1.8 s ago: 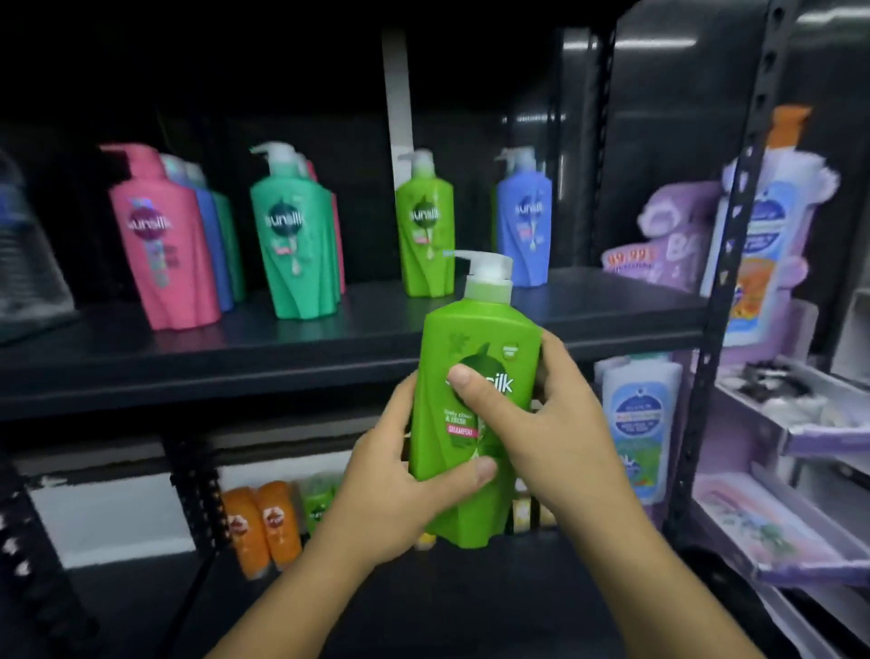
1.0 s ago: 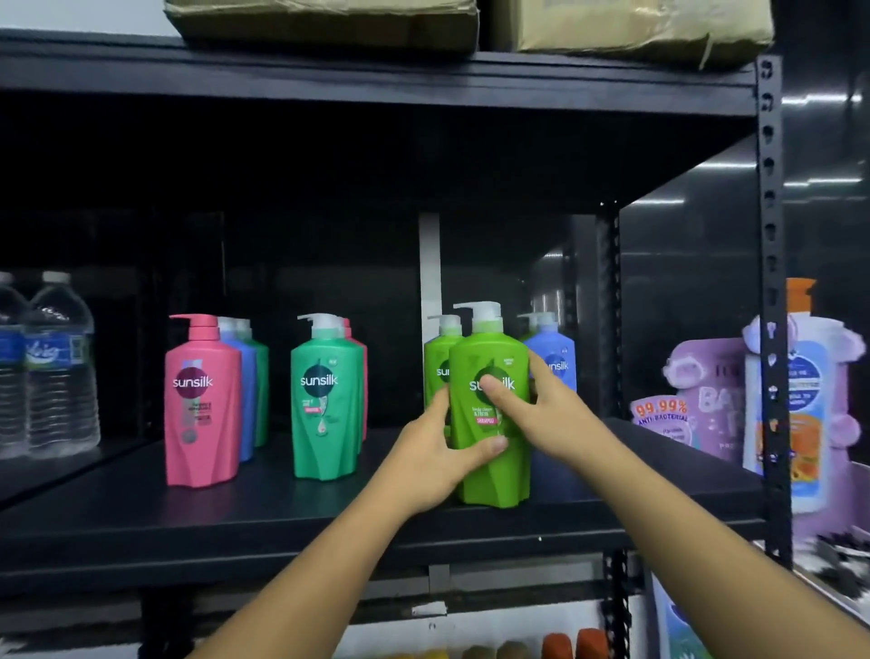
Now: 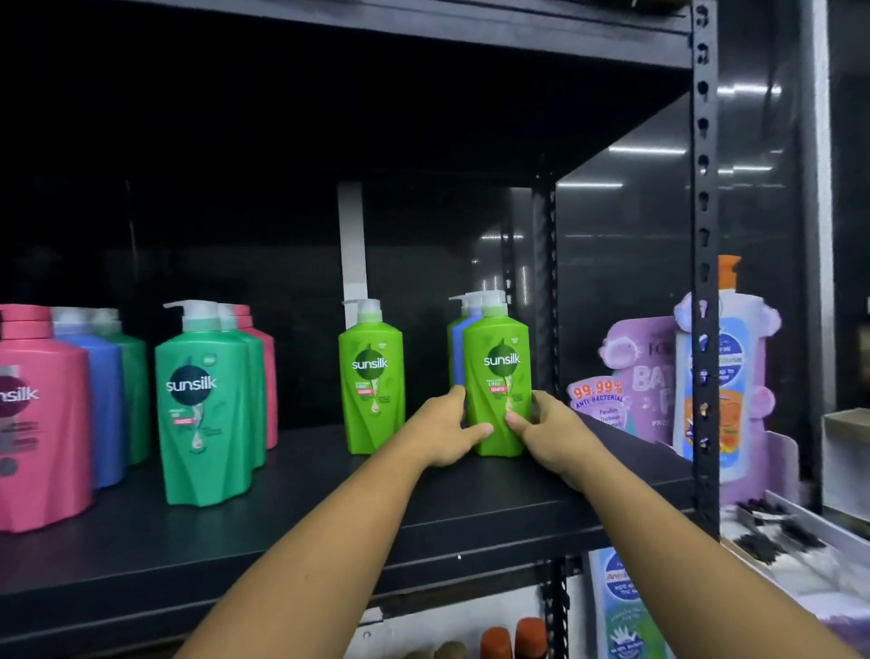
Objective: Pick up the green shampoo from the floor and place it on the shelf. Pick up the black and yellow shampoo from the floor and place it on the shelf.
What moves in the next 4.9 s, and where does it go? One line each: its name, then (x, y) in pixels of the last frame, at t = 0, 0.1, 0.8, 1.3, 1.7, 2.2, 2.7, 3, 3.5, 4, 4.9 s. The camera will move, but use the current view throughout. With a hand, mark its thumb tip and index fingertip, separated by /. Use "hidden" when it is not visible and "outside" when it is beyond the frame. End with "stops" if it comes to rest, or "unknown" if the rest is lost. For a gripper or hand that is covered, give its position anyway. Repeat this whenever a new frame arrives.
left hand: (490, 431)/(471, 407) (489, 432)/(474, 412) (483, 453)/(467, 434) (462, 464)/(447, 444) (428, 482)/(417, 481) (429, 482)/(419, 488) (391, 577)/(390, 537) outside outside unknown
right hand: (504, 417)/(510, 404) (503, 427)/(510, 404) (507, 424)/(533, 431) (496, 436)/(529, 420) (483, 441)/(522, 410) (483, 444)/(528, 421) (425, 563)/(422, 498) outside outside outside outside

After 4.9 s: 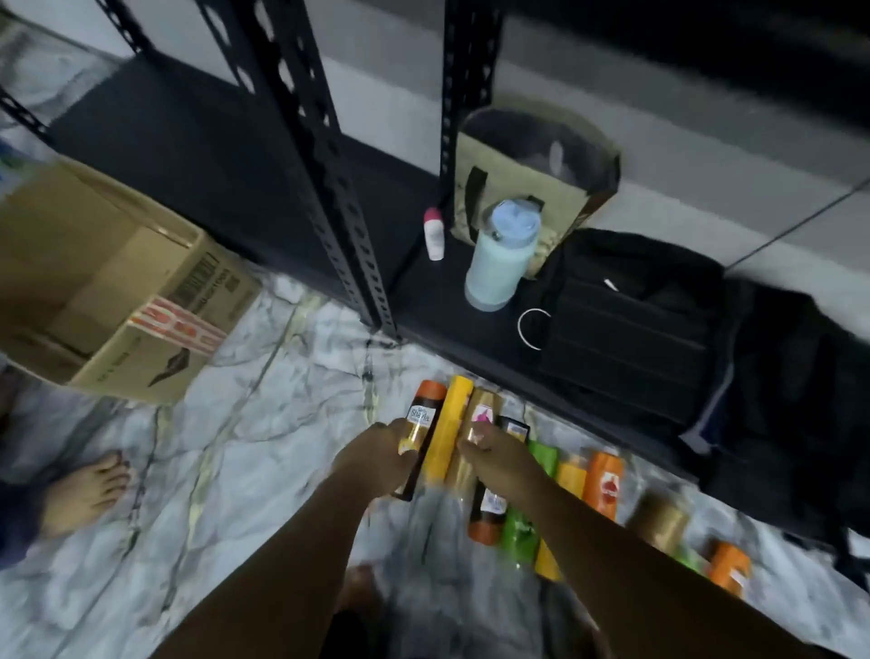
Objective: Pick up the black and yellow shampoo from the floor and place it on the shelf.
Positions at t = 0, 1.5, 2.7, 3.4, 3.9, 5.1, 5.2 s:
black Shayla bottle with orange cap: (419, 436) (398, 440) (512, 430) hidden hidden outside outside
yellow Sunsilk bottle: (447, 429) (435, 435) (620, 460) hidden hidden outside outside
left hand: (413, 450)/(405, 424) (405, 449)/(396, 418) (590, 468)/(588, 388) unknown
right hand: (458, 440)/(471, 425) (434, 441)/(422, 416) (669, 480)/(725, 420) unknown

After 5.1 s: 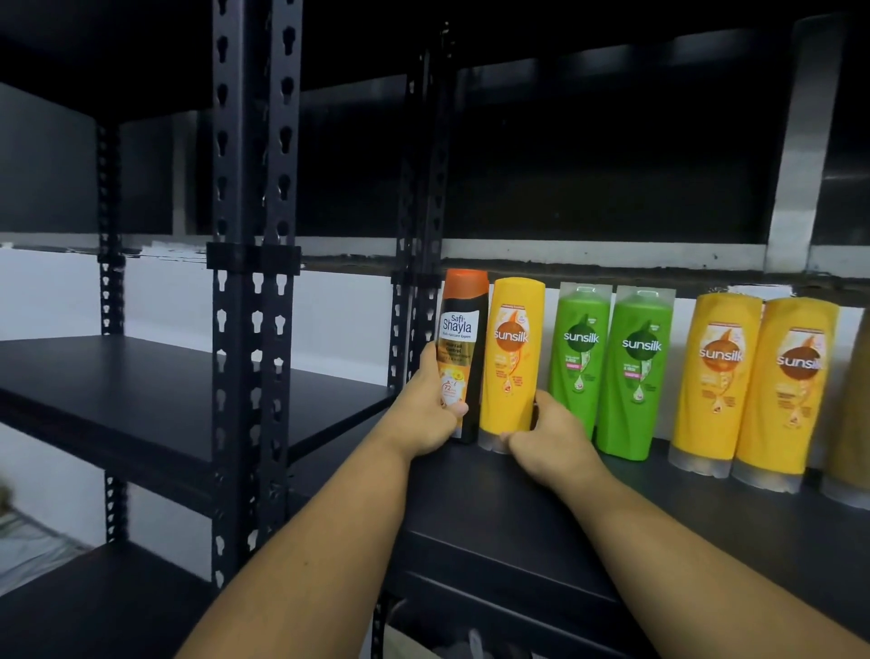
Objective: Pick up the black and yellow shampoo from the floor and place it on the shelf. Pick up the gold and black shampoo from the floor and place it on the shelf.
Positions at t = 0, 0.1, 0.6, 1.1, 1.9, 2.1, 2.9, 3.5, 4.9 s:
left hand: (461, 407)/(449, 342) (460, 407)/(448, 342) (458, 424)/(449, 346) (452, 424)/(446, 355) (468, 483)/(449, 480) (470, 522)/(459, 486) outside outside outside
right hand: (505, 436)/(514, 407) (505, 436)/(515, 408) (498, 434)/(522, 385) (496, 433)/(522, 388) (507, 459)/(520, 463) (505, 520)/(508, 504) outside outside outside

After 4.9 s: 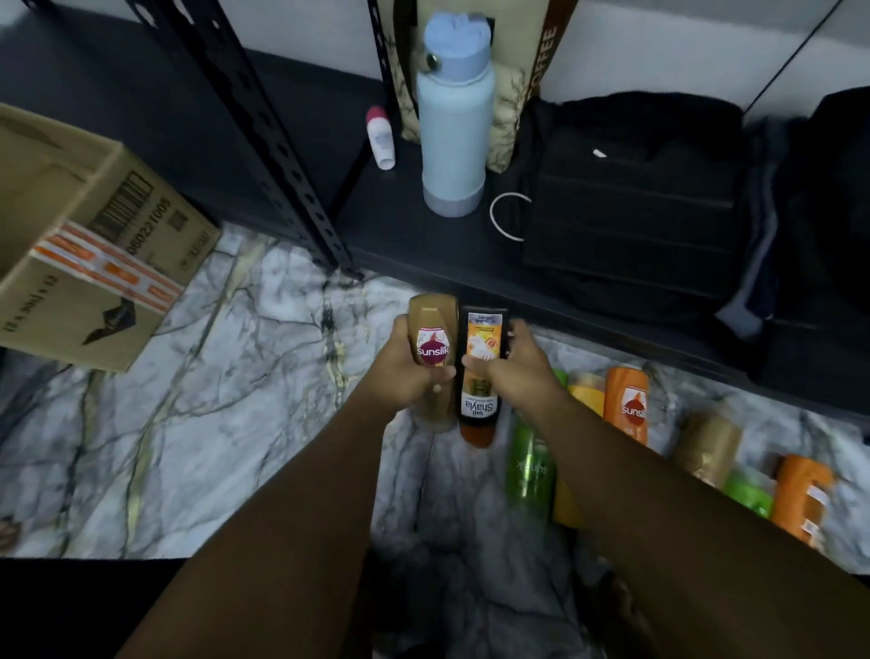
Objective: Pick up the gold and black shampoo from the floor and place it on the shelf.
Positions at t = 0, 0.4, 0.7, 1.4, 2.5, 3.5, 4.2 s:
black Shayla bottle with orange cap: (481, 375) (496, 364) (495, 373) (504, 370) hidden hidden hidden
left hand: (450, 376)/(428, 328) (452, 382)/(440, 343) (449, 393)/(438, 355) (440, 356)/(431, 307) unknown
right hand: (463, 358)/(487, 330) (483, 379)/(492, 338) (475, 393)/(489, 352) (492, 371)/(503, 321) unknown

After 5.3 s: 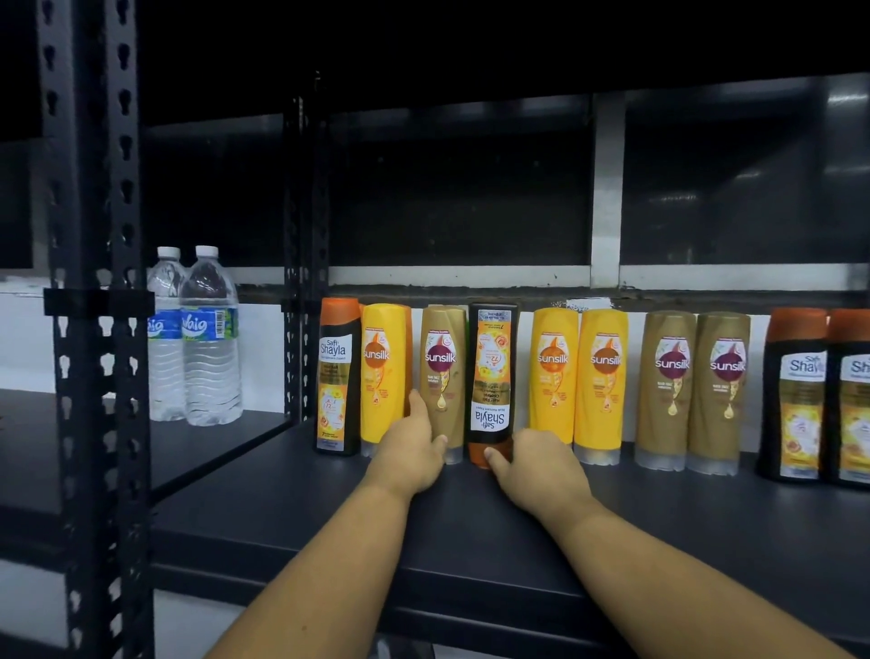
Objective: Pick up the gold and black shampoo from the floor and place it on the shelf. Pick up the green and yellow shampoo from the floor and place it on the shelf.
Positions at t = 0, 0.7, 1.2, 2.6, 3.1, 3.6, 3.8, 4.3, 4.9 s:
left hand: (443, 434)/(411, 388) (481, 540)/(469, 511) outside outside outside outside outside outside (565, 633)/(537, 575)
right hand: (488, 446)/(510, 452) (527, 553)/(517, 522) outside outside outside outside outside outside outside/(664, 618)

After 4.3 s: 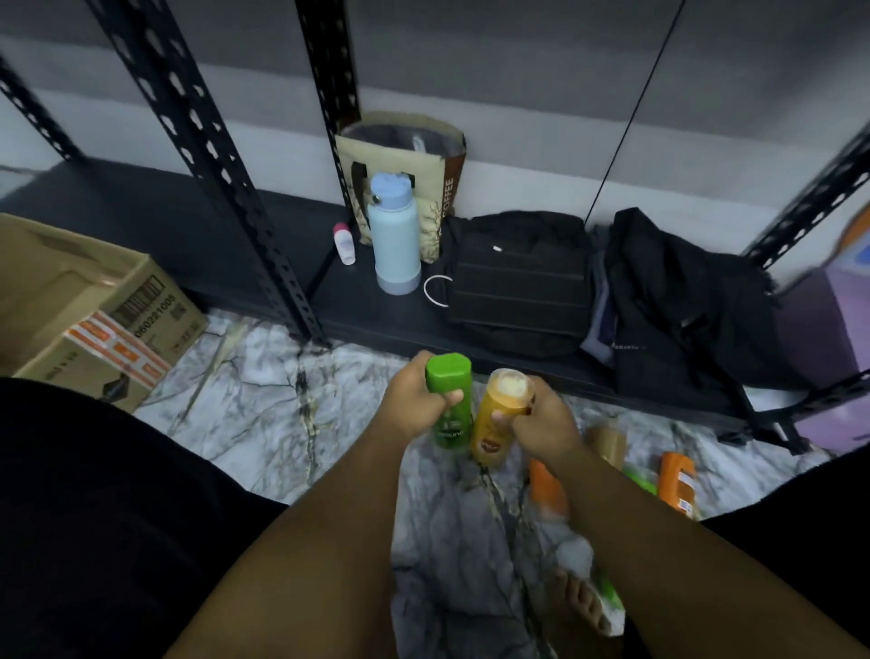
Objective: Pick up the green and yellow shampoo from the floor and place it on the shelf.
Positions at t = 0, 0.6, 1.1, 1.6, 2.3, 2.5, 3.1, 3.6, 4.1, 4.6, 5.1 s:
small green Sunsilk bottle: (450, 399) hidden hidden hidden outside outside outside outside stops
left hand: (459, 395)/(448, 373) outside unknown
right hand: (492, 416)/(503, 387) outside unknown

